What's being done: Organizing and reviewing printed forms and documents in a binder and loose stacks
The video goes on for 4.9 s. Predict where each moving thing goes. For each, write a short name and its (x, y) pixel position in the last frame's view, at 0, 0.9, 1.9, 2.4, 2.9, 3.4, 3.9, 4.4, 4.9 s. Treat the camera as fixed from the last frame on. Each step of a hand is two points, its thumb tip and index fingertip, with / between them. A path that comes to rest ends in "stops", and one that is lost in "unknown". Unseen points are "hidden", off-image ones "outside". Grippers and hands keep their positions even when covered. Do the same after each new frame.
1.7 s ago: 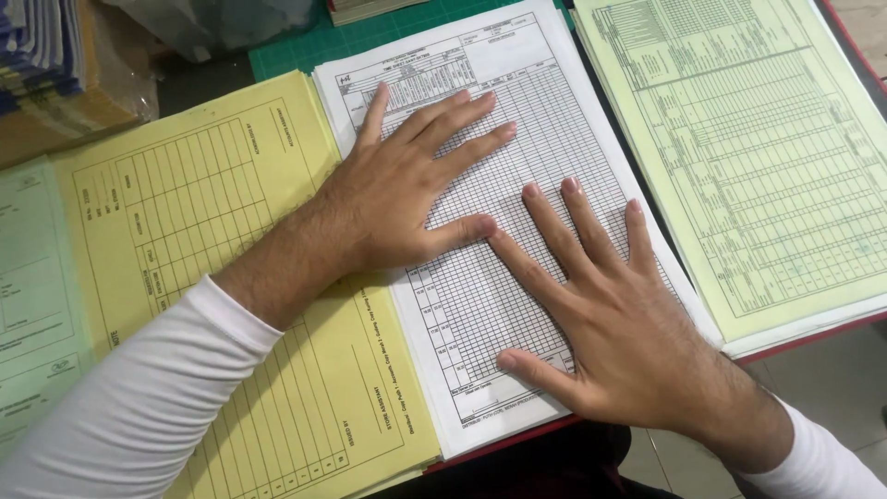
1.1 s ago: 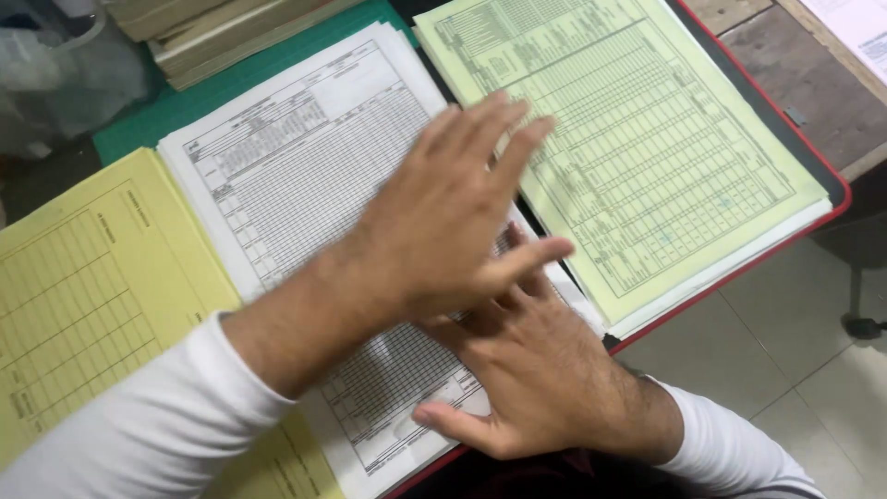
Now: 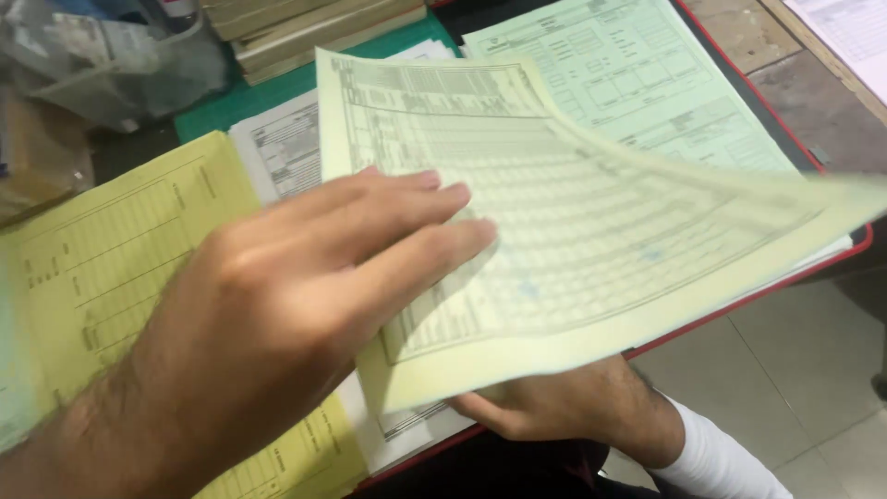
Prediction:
yellow grid form with blue stamps: (534, 222) (170, 374) (159, 334) (151, 338) (162, 323) (178, 321) (183, 320) (202, 310) (209, 301)
left hand: (435, 251)/(471, 233) outside/(156, 493) outside/(138, 498) outside/(156, 446) (273, 483)/(217, 419) (275, 479)/(211, 431) (286, 478)/(225, 433) (281, 487)/(222, 434) outside/(229, 425)
right hand: (450, 388)/(434, 300) (430, 359)/(403, 271) (325, 492)/(242, 433) (323, 498)/(234, 433) (297, 475)/(209, 395) (144, 373)/(100, 295) (177, 406)/(109, 337) (199, 372)/(96, 245) (246, 412)/(204, 357)

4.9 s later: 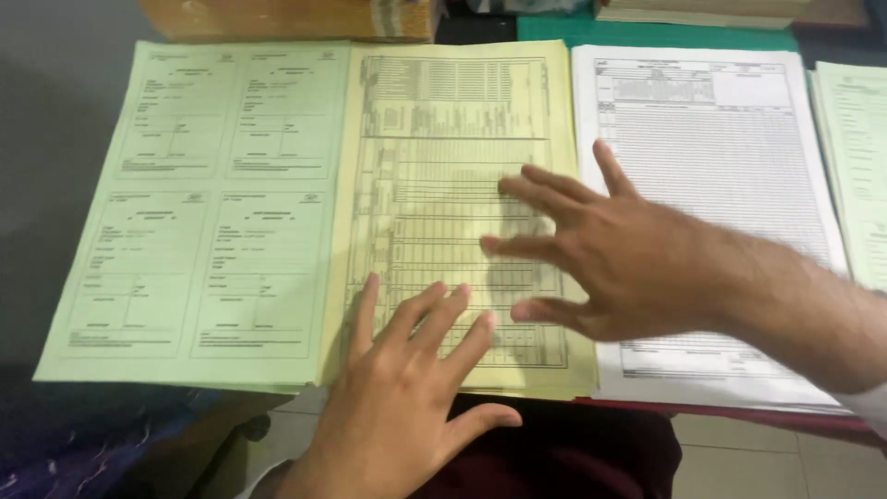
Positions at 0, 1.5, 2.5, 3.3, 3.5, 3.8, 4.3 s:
green docket form: hidden outside (633, 250) (280, 212) (258, 208) (263, 203) (268, 192)
left hand: (520, 418)/(490, 319) outside (704, 394)/(682, 391) (5, 404)/(62, 349) outside outside outside/(1, 325)
right hand: (514, 316)/(480, 249) outside (867, 372)/(830, 336) (288, 376)/(241, 375) (244, 378)/(188, 369) (238, 370)/(182, 354) (228, 414)/(175, 371)

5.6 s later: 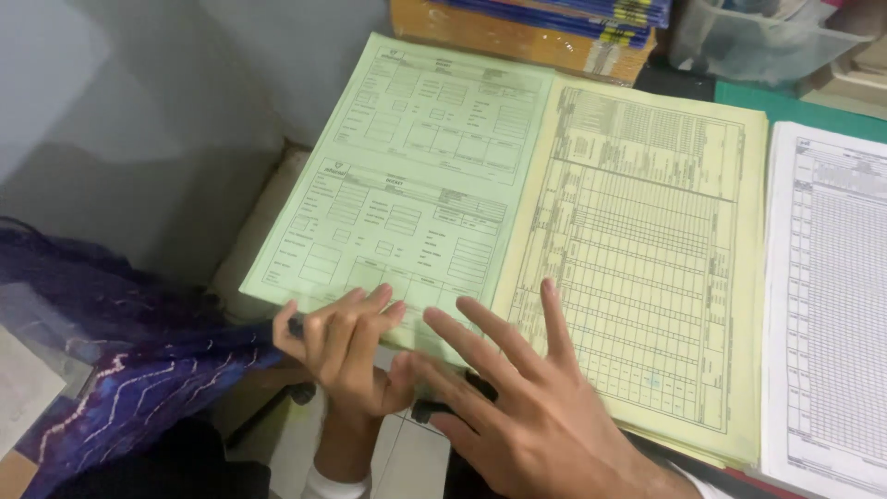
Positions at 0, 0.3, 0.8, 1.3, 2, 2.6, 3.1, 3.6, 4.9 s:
left hand: (404, 356)/(405, 318) (444, 318)/(407, 326) (617, 348)/(596, 284) outside (874, 439)/(884, 377) (836, 424)/(871, 370) (872, 405)/(869, 370) outside outside
right hand: (429, 422)/(411, 362) (741, 467)/(741, 411) outside outside outside outside outside outside outside

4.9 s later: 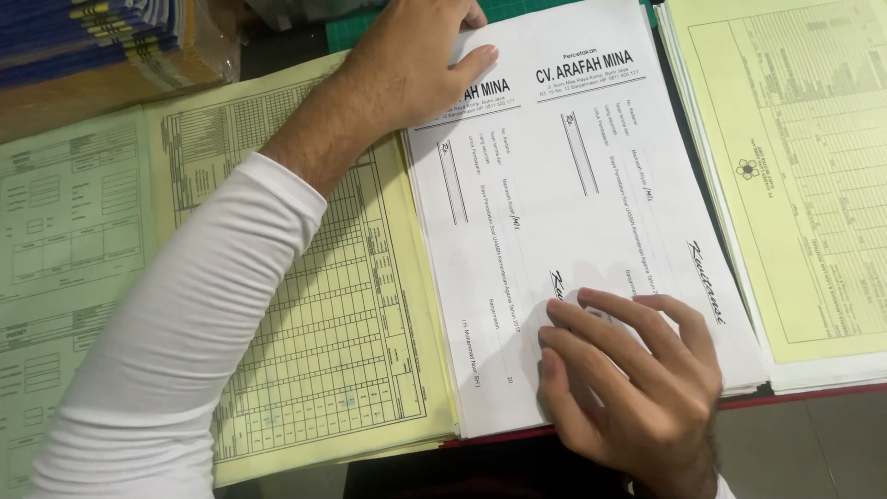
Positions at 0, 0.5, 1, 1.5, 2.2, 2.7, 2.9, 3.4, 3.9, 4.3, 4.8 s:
left hand: (494, 53)/(480, 34) (574, 200)/(579, 96) (588, 206)/(591, 90) (593, 203)/(590, 86) (592, 203)/(589, 83) (591, 201)/(588, 85) (593, 201)/(590, 85) (592, 203)/(591, 82) (594, 201)/(594, 82) (596, 199)/(597, 81) (584, 174)/(591, 102)
right hand: (553, 338)/(547, 344) (528, 351)/(542, 340) (503, 383)/(512, 265) (505, 385)/(520, 266) (511, 368)/(531, 282) (525, 360)/(540, 285) (527, 360)/(545, 287) (527, 363)/(542, 291) (529, 362)/(544, 294) (534, 357)/(549, 290) (537, 358)/(553, 292)

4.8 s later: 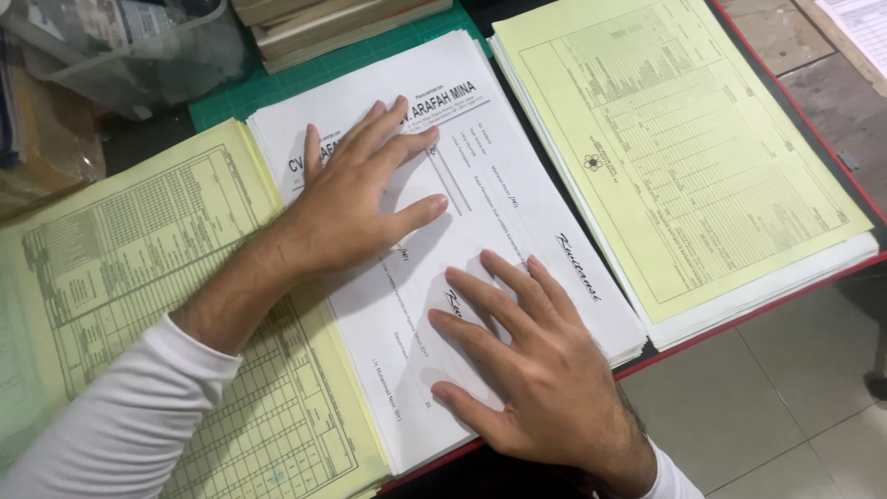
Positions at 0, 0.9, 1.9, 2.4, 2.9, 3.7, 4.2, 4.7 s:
yellow form with flower logo: (672, 146) (677, 121) (396, 358) (139, 426) (142, 395) (165, 365) (178, 355) (187, 345)
left hand: (442, 204)/(438, 138) (686, 272)/(698, 194) outside outside outside outside outside outside
right hand: (433, 384)/(432, 320) (446, 374)/(450, 280) unknown

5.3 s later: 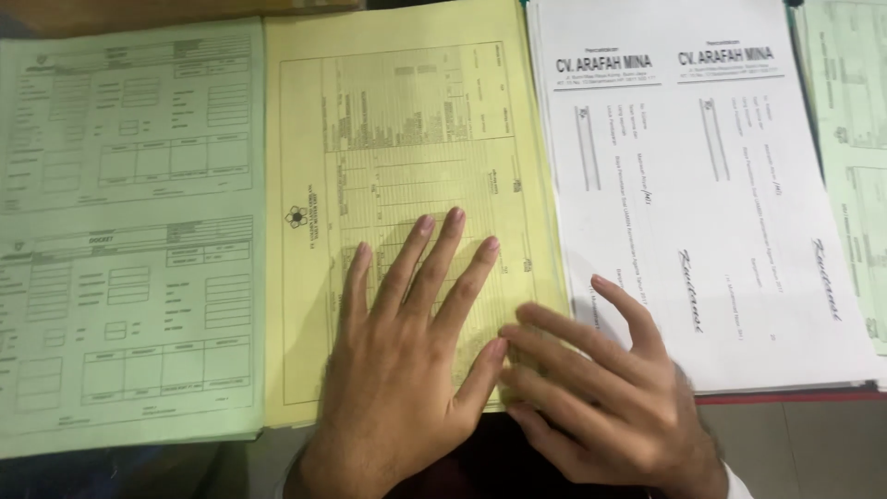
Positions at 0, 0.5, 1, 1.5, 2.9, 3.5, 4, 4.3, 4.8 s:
green form with two lined tables: (852, 152) (852, 152) outside outside outside hidden (833, 266) (485, 342) (123, 324)
left hand: (506, 341)/(493, 238) (506, 359)/(505, 268) (504, 363)/(504, 271) (534, 353)/(503, 273) (526, 342)/(490, 267) (537, 350)/(499, 273) (667, 389)/(693, 350) (435, 421)/(451, 415) outside
right hand: (510, 401)/(514, 384) outside outside outside outside outside (740, 451)/(693, 416) (655, 431)/(611, 410) (230, 477)/(169, 493)

